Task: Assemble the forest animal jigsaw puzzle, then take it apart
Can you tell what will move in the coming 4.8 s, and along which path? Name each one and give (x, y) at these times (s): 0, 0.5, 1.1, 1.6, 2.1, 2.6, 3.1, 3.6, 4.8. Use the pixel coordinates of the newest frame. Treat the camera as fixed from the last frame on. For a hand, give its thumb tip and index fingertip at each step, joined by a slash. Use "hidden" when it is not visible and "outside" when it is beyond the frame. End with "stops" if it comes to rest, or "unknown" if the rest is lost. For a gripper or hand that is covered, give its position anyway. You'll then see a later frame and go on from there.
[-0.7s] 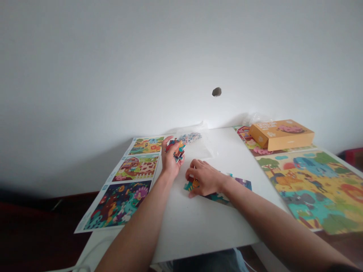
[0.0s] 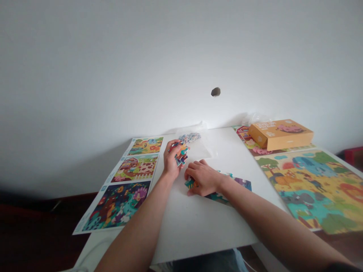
stack of loose puzzle pieces: (181, 153) (182, 154) (184, 153) (183, 152) (179, 151) (185, 153) (193, 157) (188, 152) (176, 151)
partly assembled forest puzzle: (220, 192) (220, 192) (220, 192) (213, 190) (209, 186) (209, 185) (209, 185) (209, 185) (211, 189)
left hand: (181, 146)/(179, 143) (183, 147)/(180, 143) (187, 146)/(184, 144) (182, 144)/(175, 139) (180, 145)/(173, 140) (190, 149)/(186, 144) (200, 156)/(198, 147) (187, 149)/(186, 140) (175, 146)/(172, 140)
right hand: (189, 196)/(187, 180) (187, 170)/(189, 170) (199, 167)/(203, 159) (199, 186)/(198, 167) (196, 165)/(194, 165) (199, 155)/(197, 156) (207, 146)/(204, 144) unknown

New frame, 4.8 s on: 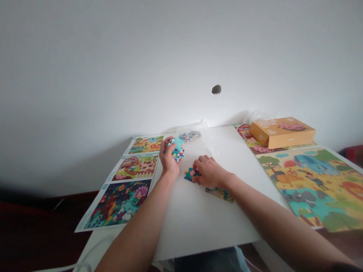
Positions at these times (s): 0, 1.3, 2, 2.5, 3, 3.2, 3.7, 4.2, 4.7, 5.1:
stack of loose puzzle pieces: (176, 150) (179, 150) (195, 155) (179, 149) (187, 152) (188, 152) (195, 159) (188, 151) (180, 149) (175, 148)
partly assembled forest puzzle: (212, 187) (216, 189) (220, 186) (220, 186) (221, 186) (213, 184) (207, 182) (207, 182) (204, 183) (203, 181)
left hand: (176, 144)/(172, 139) (181, 146)/(176, 139) (202, 156)/(199, 146) (184, 143)/(180, 143) (194, 148)/(188, 143) (195, 148)/(189, 144) (200, 152)/(199, 153) (190, 147)/(190, 149) (180, 145)/(185, 140) (176, 143)/(177, 140)
right hand: (193, 180)/(195, 170) (200, 190)/(197, 172) (199, 153)/(203, 149) (207, 169)/(210, 166) (214, 179)/(213, 164) (208, 177)/(207, 162) (199, 155)/(195, 149) (205, 157)/(199, 140) (200, 187)/(199, 171) (198, 174)/(196, 168)

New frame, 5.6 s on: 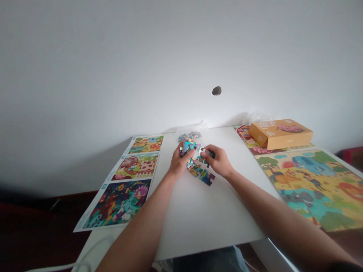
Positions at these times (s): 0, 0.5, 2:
stack of loose puzzle pieces: (189, 151) (195, 156) (179, 149)
left hand: (197, 152)/(192, 145) (205, 162)/(202, 149) (187, 146)/(183, 148)
right hand: (202, 154)/(202, 155) (203, 151)/(203, 143) (202, 181)/(207, 169)

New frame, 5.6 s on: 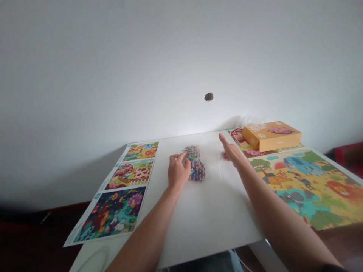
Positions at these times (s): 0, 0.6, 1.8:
clear plastic bag of pieces: (199, 162) (193, 152) (194, 134)
left hand: (186, 159)/(187, 152) (174, 149)/(182, 147) (179, 152)/(175, 149)

